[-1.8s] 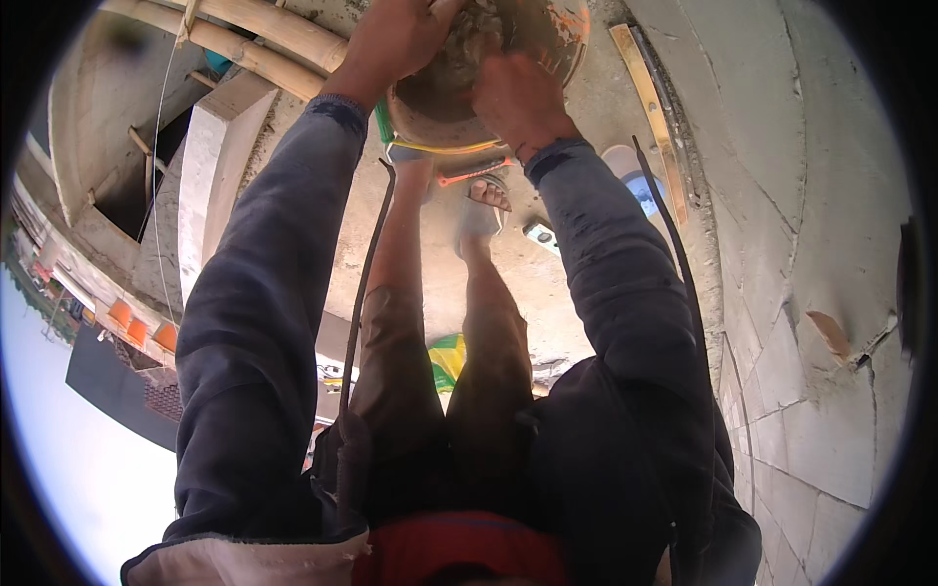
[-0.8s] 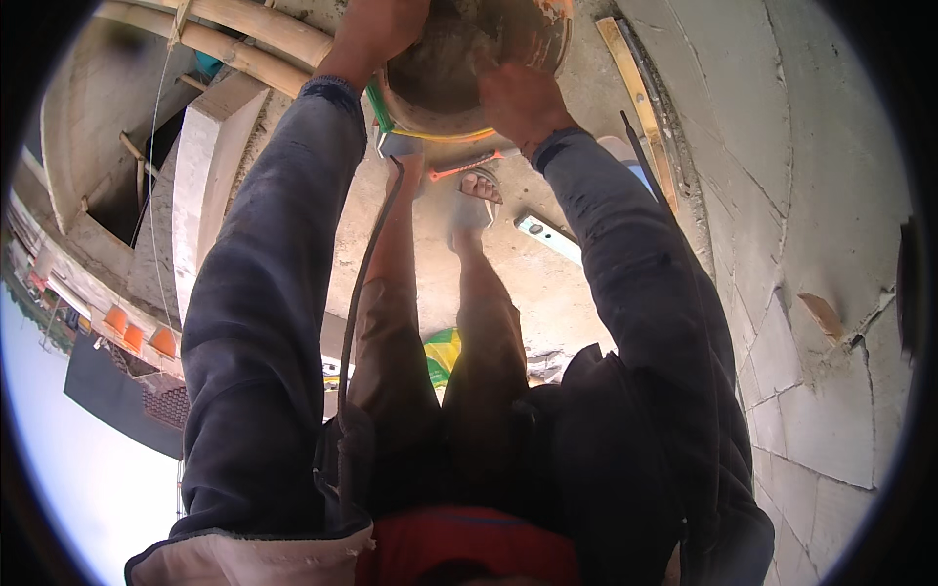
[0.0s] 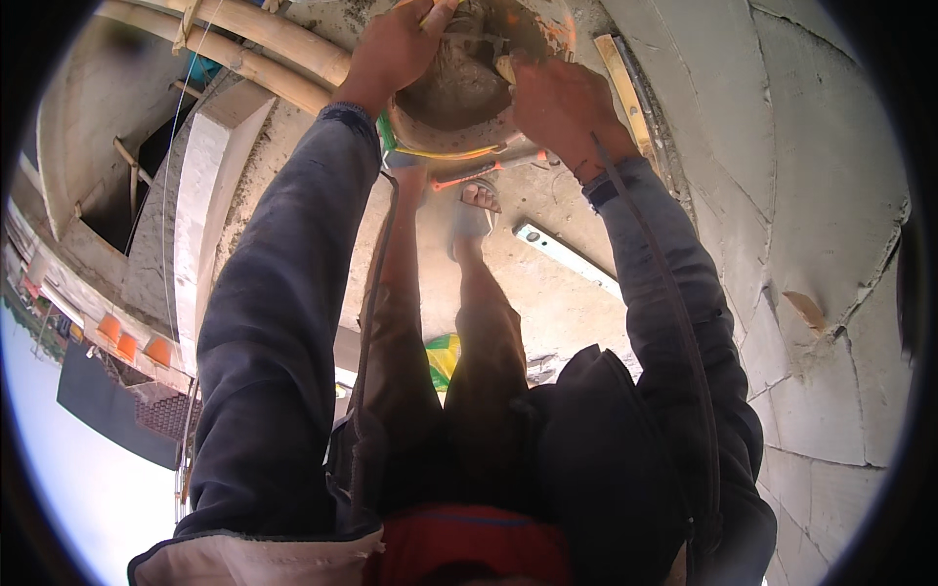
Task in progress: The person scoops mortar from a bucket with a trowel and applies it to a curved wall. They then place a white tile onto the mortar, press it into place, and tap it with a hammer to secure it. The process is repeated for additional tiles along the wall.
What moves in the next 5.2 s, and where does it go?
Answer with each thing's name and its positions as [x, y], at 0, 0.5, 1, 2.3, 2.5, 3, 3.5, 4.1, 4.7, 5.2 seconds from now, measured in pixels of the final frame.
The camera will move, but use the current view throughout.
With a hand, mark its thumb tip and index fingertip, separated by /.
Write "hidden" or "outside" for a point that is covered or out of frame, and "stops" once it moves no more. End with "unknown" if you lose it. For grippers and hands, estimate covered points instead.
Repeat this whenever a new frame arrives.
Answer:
orange mortar bucket with yellow handle: [469, 70] [450, 77] [475, 80] [470, 82] [485, 75] [495, 75] [500, 73] [484, 87] [492, 79] [488, 90]
wooden-handled metal trowel: [491, 47] hidden hidden [489, 61] [505, 55] [507, 78] [499, 87] [495, 84] [451, 94] [485, 103]
left hand: [455, 4]/[433, 16] outside/[431, 0] outside outside outside outside/[471, 3] [501, 4]/outside [481, 9]/[469, 7] [480, 2]/[465, 3] outside/[448, 10]
right hand: [529, 88]/[523, 64] [477, 74]/[480, 55] [539, 57]/[535, 48] [498, 88]/[507, 94] [514, 101]/[525, 76] [510, 116]/[515, 102] [508, 132]/[515, 117] [535, 111]/[531, 87] [478, 117]/[475, 130] [523, 137]/[521, 108]

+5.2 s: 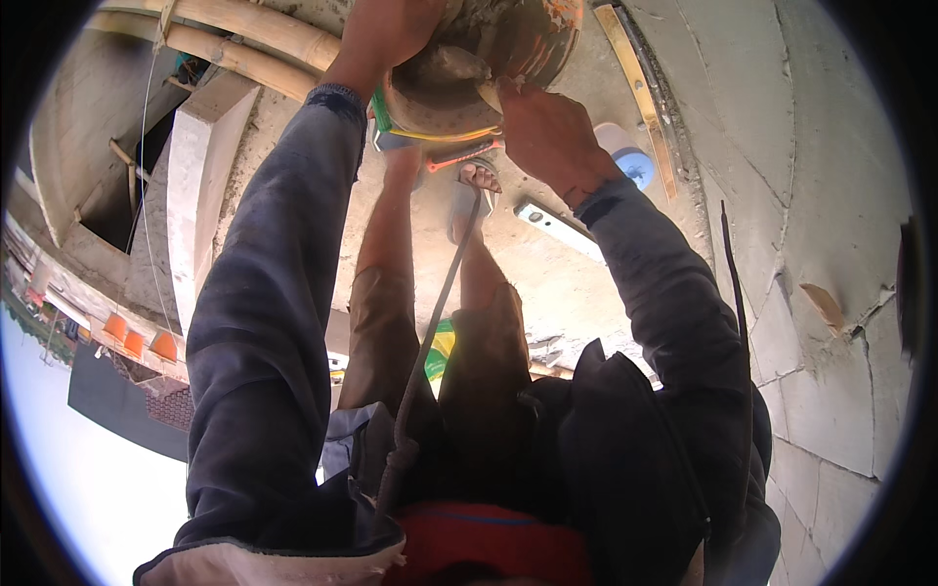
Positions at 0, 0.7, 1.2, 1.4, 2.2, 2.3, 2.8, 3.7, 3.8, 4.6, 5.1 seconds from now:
orange mortar bucket with yellow handle: [476, 62] [444, 97] [321, 213] [294, 213] [305, 199] [305, 203] [294, 197] [284, 220] [283, 223] [286, 236] [286, 208]
wooden-handled metal trowel: [475, 76] [544, 98] [380, 179] [337, 191] [392, 110] [398, 87] [344, 151] [287, 141] [294, 149] [364, 203] [336, 122]
left hand: outside [352, 77]/[365, 112] [281, 213]/[291, 230] [250, 238]/[266, 242] [270, 260]/[291, 243] [269, 263]/[290, 246] [259, 257]/[274, 237] [247, 267]/[251, 246] [244, 263]/[252, 245] [245, 254]/[267, 249] [235, 242]/[252, 229]
right hand: [518, 112]/[514, 81] [584, 160]/[595, 131] [422, 202]/[424, 172] [375, 201]/[373, 175] [416, 97]/[394, 85] [424, 95]/[411, 73] [348, 146]/[372, 123] [353, 143]/[322, 133] [355, 151]/[325, 141] [383, 215]/[372, 189] [385, 142]/[379, 136]

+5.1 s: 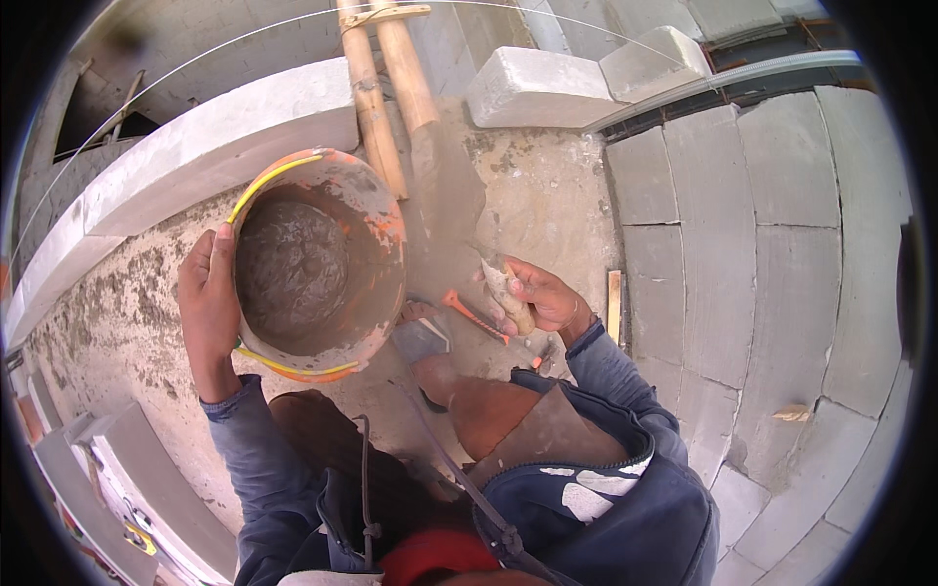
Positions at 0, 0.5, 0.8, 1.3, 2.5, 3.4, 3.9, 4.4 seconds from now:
orange mortar bucket with yellow handle: [315, 264] [325, 259] [313, 262] [321, 260] [310, 271] [318, 258] [311, 266] [312, 294]
wooden-handled metal trowel: [462, 227] [615, 99] [595, 104] [562, 119] [396, 278] [566, 109] [463, 212] [396, 323]
left hand: [222, 226]/[242, 245] [231, 220]/[245, 240] [212, 229]/[233, 245] [219, 222]/[238, 242] [236, 230]/[246, 260] [218, 225]/[239, 237] [219, 233]/[239, 253] [261, 255]/[268, 273]
right hand: [509, 275]/[479, 273] [612, 146]/[626, 133] [607, 152]/[617, 137] [574, 166]/[581, 144] [466, 318]/[452, 312] [562, 162]/[579, 149] [500, 249]/[499, 220] [445, 342]/[432, 317]

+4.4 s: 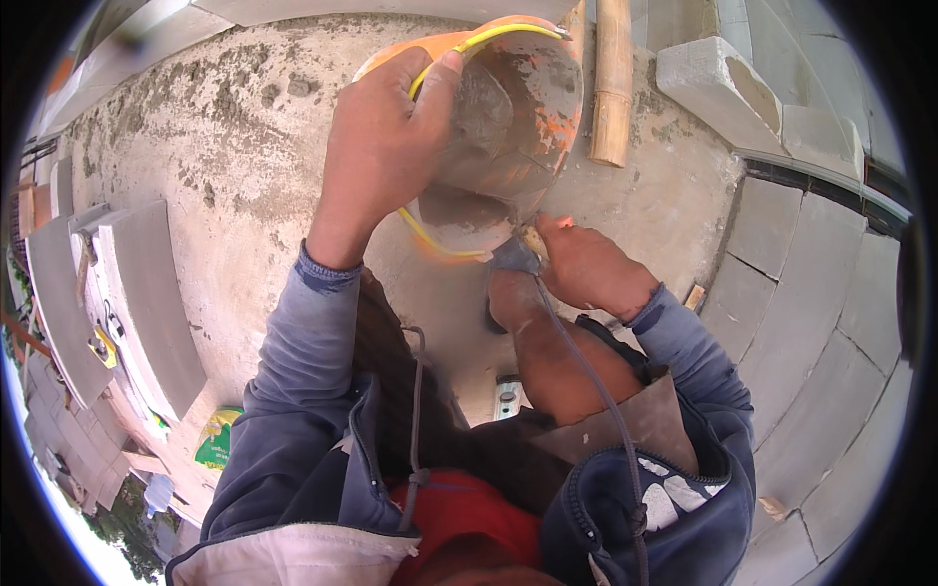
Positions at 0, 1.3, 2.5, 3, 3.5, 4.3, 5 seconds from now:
orange mortar bucket with yellow handle: [484, 135] [344, 137] [410, 147] [352, 133] [341, 140] [342, 138] [418, 143]
wooden-handled metal trowel: [513, 220] outside [476, 222] [507, 68] outside [612, 71] [490, 149]
left hand: [451, 60]/[434, 89] [222, 141]/[246, 137] [339, 87]/[347, 109] [230, 121]/[259, 117] [223, 142]/[246, 135] [223, 138]/[247, 132] [345, 86]/[352, 102]
right hand: [556, 263]/[553, 232] [597, 72]/[602, 43] [517, 262]/[509, 222] [554, 152]/[532, 131] [508, 61]/[521, 23] [614, 137]/[630, 110] [566, 176]/[559, 144]

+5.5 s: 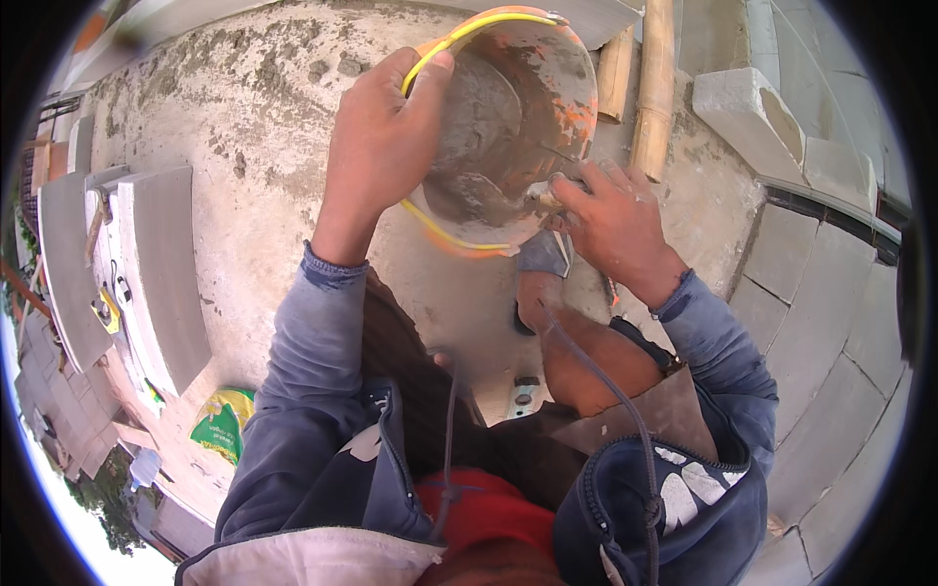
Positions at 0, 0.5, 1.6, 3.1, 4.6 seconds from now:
orange mortar bucket with yellow handle: [495, 129] [483, 107] [493, 112] [504, 105] [495, 107]
wooden-handled metal trowel: [520, 198] [712, 156] [830, 223] [701, 168] [826, 200]
left hand: [436, 60]/[425, 82] [368, 35]/[387, 47] [385, 40]/[380, 29] [408, 24]/[403, 27] [392, 42]/[398, 22]
right hand: [572, 216]/[563, 187] [685, 203]/[700, 188] [810, 248]/[801, 240] [685, 217]/[696, 201] [807, 225]/[801, 225]

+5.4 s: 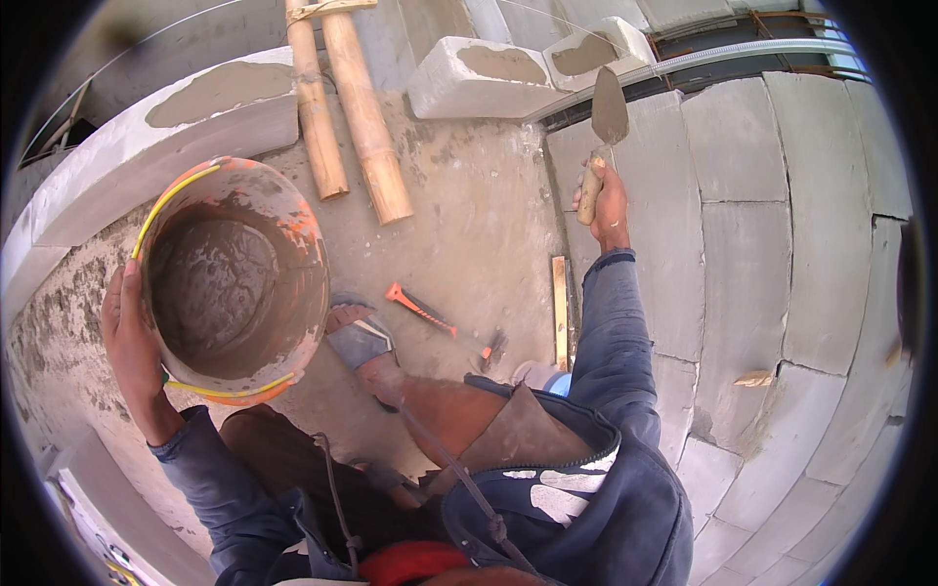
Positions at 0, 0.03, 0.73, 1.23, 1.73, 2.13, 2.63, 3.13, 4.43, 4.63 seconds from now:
orange mortar bucket with yellow handle: [232, 280] [233, 278] [235, 280] [197, 315] [192, 325] stops
wooden-handled metal trowel: [607, 129] [595, 127] [481, 129] [276, 235] [202, 306] stops
long white concrete block: [125, 505] [125, 505] [125, 505] [125, 505] [125, 505] [125, 505] [146, 540] [125, 558] hidden hidden
left hand: [135, 279]/[134, 259] [136, 278]/[134, 258] [138, 295]/[129, 263] [118, 376]/[129, 356] [255, 493]/[274, 496] outside outside unknown
right hand: [595, 165]/[582, 164] [590, 164]/[578, 163] [500, 151]/[478, 163] [366, 282]/[313, 243] [284, 242]/[280, 236] [218, 489]/[209, 474] [74, 457]/[73, 430] [67, 437]/[67, 398] unknown

